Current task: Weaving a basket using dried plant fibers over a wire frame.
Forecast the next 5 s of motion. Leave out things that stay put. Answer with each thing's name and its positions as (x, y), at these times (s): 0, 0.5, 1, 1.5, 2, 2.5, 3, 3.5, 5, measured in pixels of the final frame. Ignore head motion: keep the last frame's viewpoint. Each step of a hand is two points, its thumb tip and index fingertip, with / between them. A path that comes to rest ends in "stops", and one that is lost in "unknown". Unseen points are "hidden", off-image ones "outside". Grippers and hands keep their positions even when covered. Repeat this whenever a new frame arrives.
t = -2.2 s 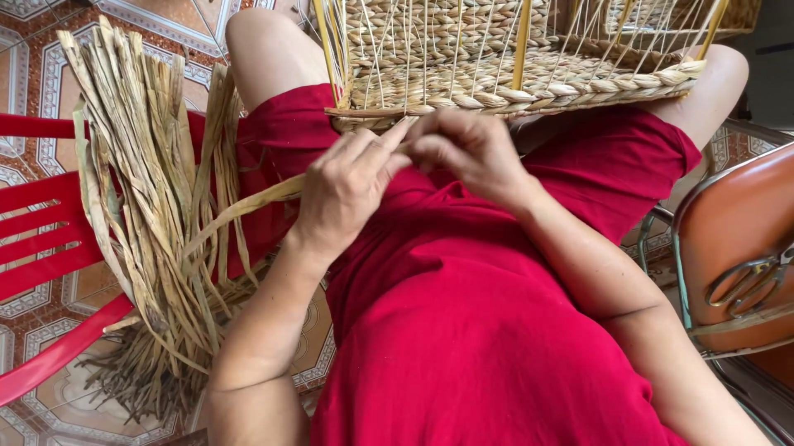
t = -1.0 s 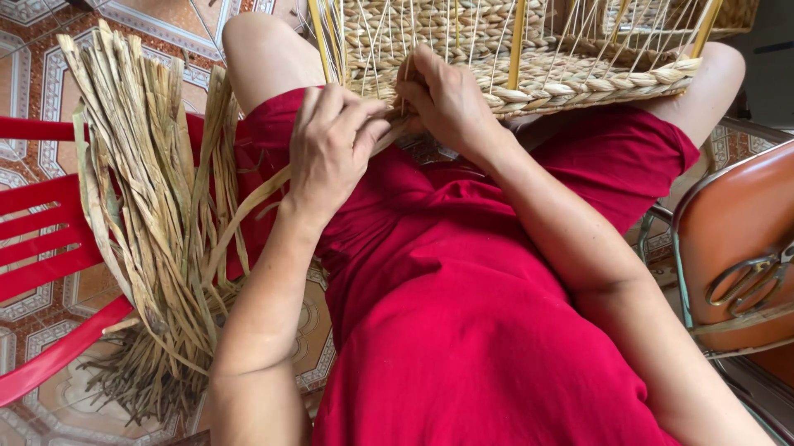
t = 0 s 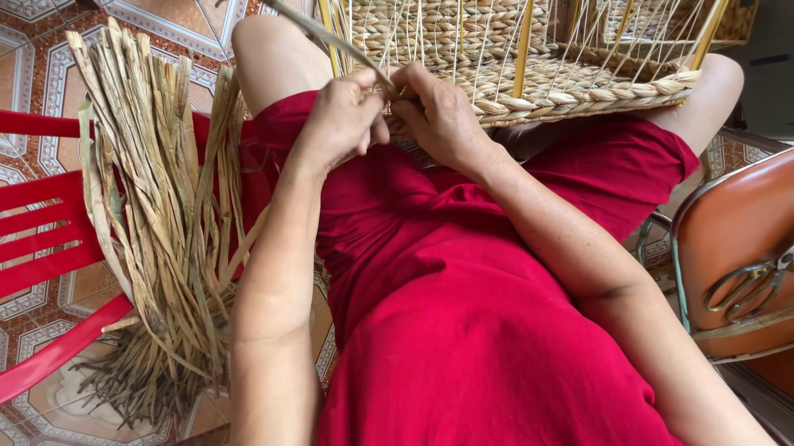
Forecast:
broad dried fiber strand: (329, 37) (360, 150) (258, 216) (278, 83) (328, 39) (276, 214) (334, 130) (312, 147) (314, 173)
short dried fiber strand: hidden (246, 125) (252, 188) (270, 170) (291, 150) (313, 128) (329, 174) (295, 128) (252, 143)
left hand: (383, 94)/(400, 85) (357, 110)/(330, 82) (357, 136)/(359, 121) (370, 119)/(340, 106) (354, 85)/(353, 94) (341, 141)/(346, 109) (325, 125)/(310, 120) (314, 136)/(302, 127) (260, 114)/(278, 109)
right hand: (397, 102)/(398, 88) (386, 107)/(382, 101) (395, 92)/(398, 80) (370, 112)/(371, 97) (379, 103)/(384, 89) (365, 115)/(365, 107) (363, 101)/(373, 87) (345, 127)/(341, 107) (352, 73)/(346, 70)

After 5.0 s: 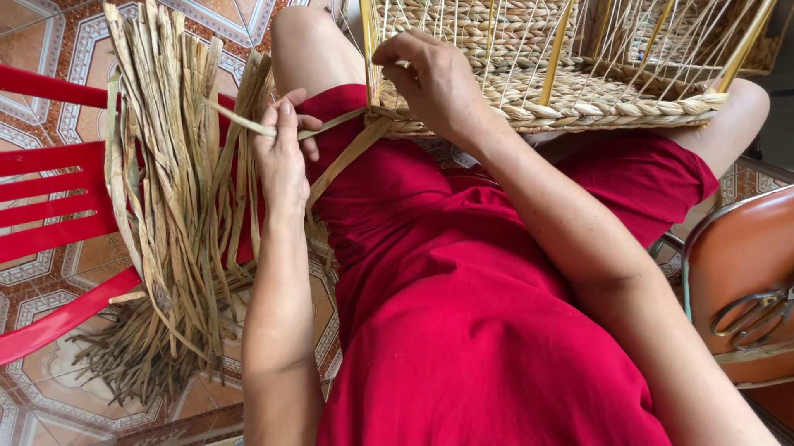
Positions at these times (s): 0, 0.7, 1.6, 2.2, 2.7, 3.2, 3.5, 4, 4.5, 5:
broad dried fiber strand: (337, 166) (313, 148) (244, 109) (277, 54) (381, 75) (360, 37) (351, 36) (460, 46) (523, 220) (508, 274)
short dried fiber strand: (279, 131) (274, 92) (277, 74) (378, 108) (358, 110) (348, 109) (317, 98) (378, 135) (408, 74) (393, 154)
left hand: (291, 103)/(308, 100) (351, 151)/(356, 136) (357, 107)/(341, 105) (360, 95)/(337, 94) (370, 108)/(382, 95) (384, 108)/(382, 95) (381, 107)/(380, 101) (369, 97)/(376, 87) (387, 92)/(383, 89) (393, 82)/(389, 80)
right hand: (386, 69)/(380, 66) (341, 92)/(339, 88) (346, 103)/(343, 91) (378, 123)/(375, 111) (394, 66)/(391, 41) (396, 68)/(394, 69) (392, 80)/(386, 56) (470, 133)/(460, 129) (493, 99)/(468, 88) (396, 118)/(386, 103)

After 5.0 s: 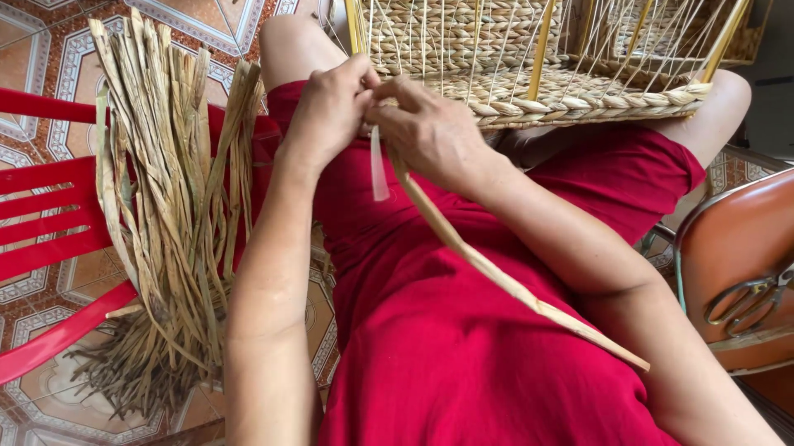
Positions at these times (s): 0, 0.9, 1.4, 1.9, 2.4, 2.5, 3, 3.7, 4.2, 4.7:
broad dried fiber strand: (496, 275) (546, 177) (506, 210) (518, 182) (518, 182) (518, 182) (518, 182) (469, 185) (542, 157) (575, 161)
short dried fiber strand: (377, 161) (390, 125) (405, 93) (405, 93) hidden hidden hidden hidden hidden hidden
long thin dried fiber strand: hidden hidden (201, 175) (289, 95) (576, 73) (603, 78) (639, 170) (583, 171) (541, 80) (516, 51)
left hand: (378, 89)/(375, 87) (367, 83)/(373, 75) (230, 147)/(216, 146) (263, 123)/(258, 118) (374, 102)/(371, 89) (381, 97)/(378, 82) (381, 106)/(373, 102) (374, 98)/(360, 92) (397, 109)/(404, 97) (386, 100)/(385, 91)
right hand: (382, 125)/(371, 110) (443, 143)/(436, 135) (468, 165)/(444, 157) (445, 98)/(427, 55) (679, 54)/(669, 11) (657, 63)/(652, 22) (438, 106)/(436, 93) (387, 107)/(400, 94) (513, 76)/(504, 68) (405, 86)/(417, 82)

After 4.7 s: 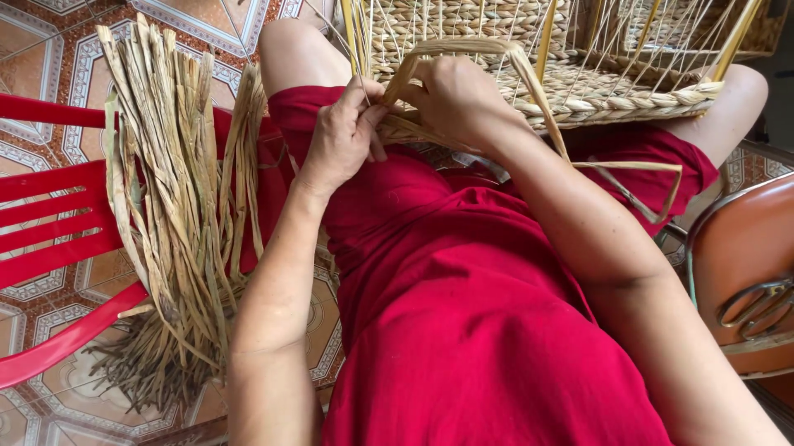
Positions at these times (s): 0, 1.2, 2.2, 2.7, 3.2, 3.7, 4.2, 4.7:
broad dried fiber strand: (577, 164) (604, 202) (561, 151) (540, 170) (507, 172) (631, 134) (437, 34) (634, 144)
long thin dried fiber strand: (515, 52) (542, 145) (548, 150) (629, 38) (619, 128) (634, 123) (624, 160) (552, 162)
left hand: (384, 105)/(383, 96) (375, 88)/(373, 79) (404, 107)/(407, 93) (419, 103)/(429, 90) (396, 86)/(395, 85) (436, 104)/(433, 89) (424, 94)/(424, 90) (447, 88)/(452, 88)
right hand: (404, 90)/(416, 85) (449, 158)/(472, 104) (428, 62)/(435, 61) (483, 104)/(498, 51) (500, 123)/(516, 112) (490, 113)/(494, 106) (460, 86)/(458, 85) (508, 112)/(526, 99)

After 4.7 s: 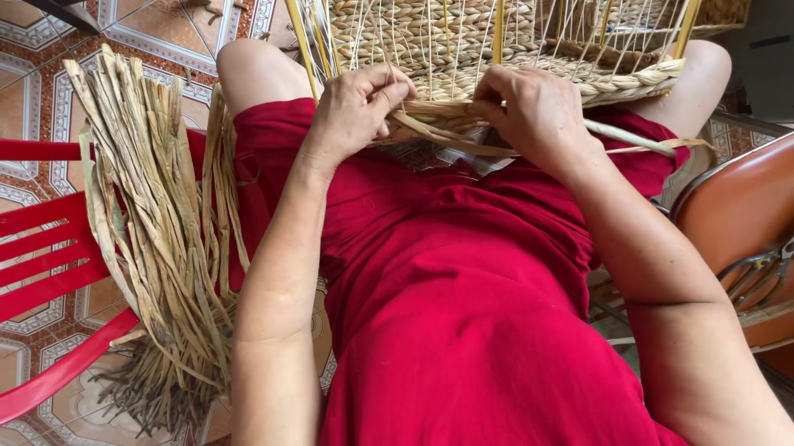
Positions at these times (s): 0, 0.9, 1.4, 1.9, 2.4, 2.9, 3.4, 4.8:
woven basket on yellow wire frame: (486, 67) (487, 64) (487, 63) (487, 66) (486, 60) (488, 47) (485, 45) (469, 42)
broad dried fiber strand: (602, 129) (504, 49) (492, 185) (466, 138) (461, 125) (462, 122) (456, 123) (502, 180)
long thin dried fiber strand: (521, 154) (573, 100) (588, 54) (596, 108) (618, 122) (640, 118) (629, 122) (571, 121)
left hand: (410, 90)/(415, 89) (414, 95)/(407, 94) (425, 91)/(426, 87) (433, 82)/(433, 88) (306, 151)/(266, 67) (241, 50)/(225, 12) (153, 22)/(160, 14) (166, 164)/(162, 160)
right hand: (474, 108)/(490, 93) (449, 108)/(444, 95) (484, 94)/(473, 92) (460, 113)/(472, 107) (461, 105)/(472, 101) (464, 103)/(472, 97) (463, 106)/(470, 101) (464, 94)/(461, 78)

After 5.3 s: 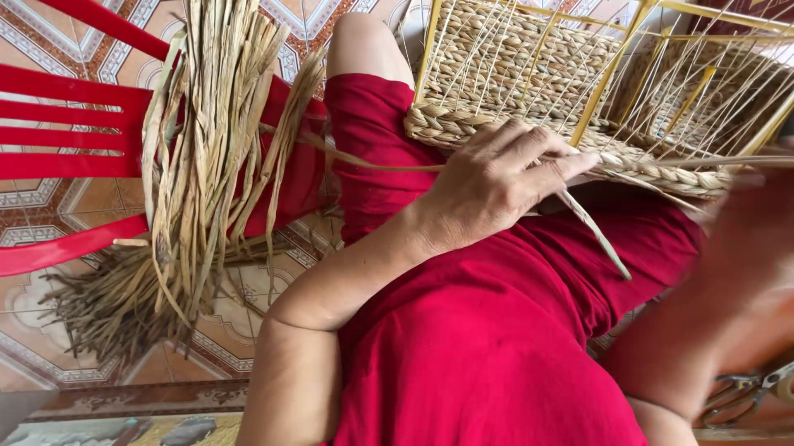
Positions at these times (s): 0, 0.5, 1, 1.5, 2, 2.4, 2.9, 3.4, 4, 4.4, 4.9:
woven basket on yellow wire frame: (583, 93) (577, 90) (578, 96) stops
broad dried fiber strand: (586, 221) (586, 221) (530, 147) (520, 148) (563, 147) (556, 93) (571, 71) (604, 148) (672, 154) (615, 142) (674, 105)
long thin dried fiber strand: (645, 186) (645, 186) (668, 168) (666, 166) (681, 172) (685, 171) (680, 170) (601, 202) (698, 189) (709, 150) (693, 208)
long flat dried fiber strand: (496, 167) (697, 177) (663, 189) (656, 184) (673, 193) (675, 193) (649, 213) (606, 205) (669, 210) (670, 89) (604, 75)
left hand: (554, 172)/(585, 146) (480, 118)/(484, 107) (499, 126)/(496, 116) (499, 133)/(496, 127) (509, 115)/(517, 108) (513, 112)/(507, 107) (510, 100)/(511, 98) (524, 114)/(528, 115) (526, 105)/(535, 85) (535, 119)/(526, 116) (534, 110)/(537, 109)
right hand: (758, 162)/(732, 162) outside (523, 128)/(535, 116) (497, 127)/(517, 111) (552, 161)/(561, 153) (558, 117)/(556, 96) (563, 109)/(562, 108) (584, 143)/(598, 134) (559, 144)/(570, 135) (580, 129)/(582, 119) (613, 97)/(603, 104)

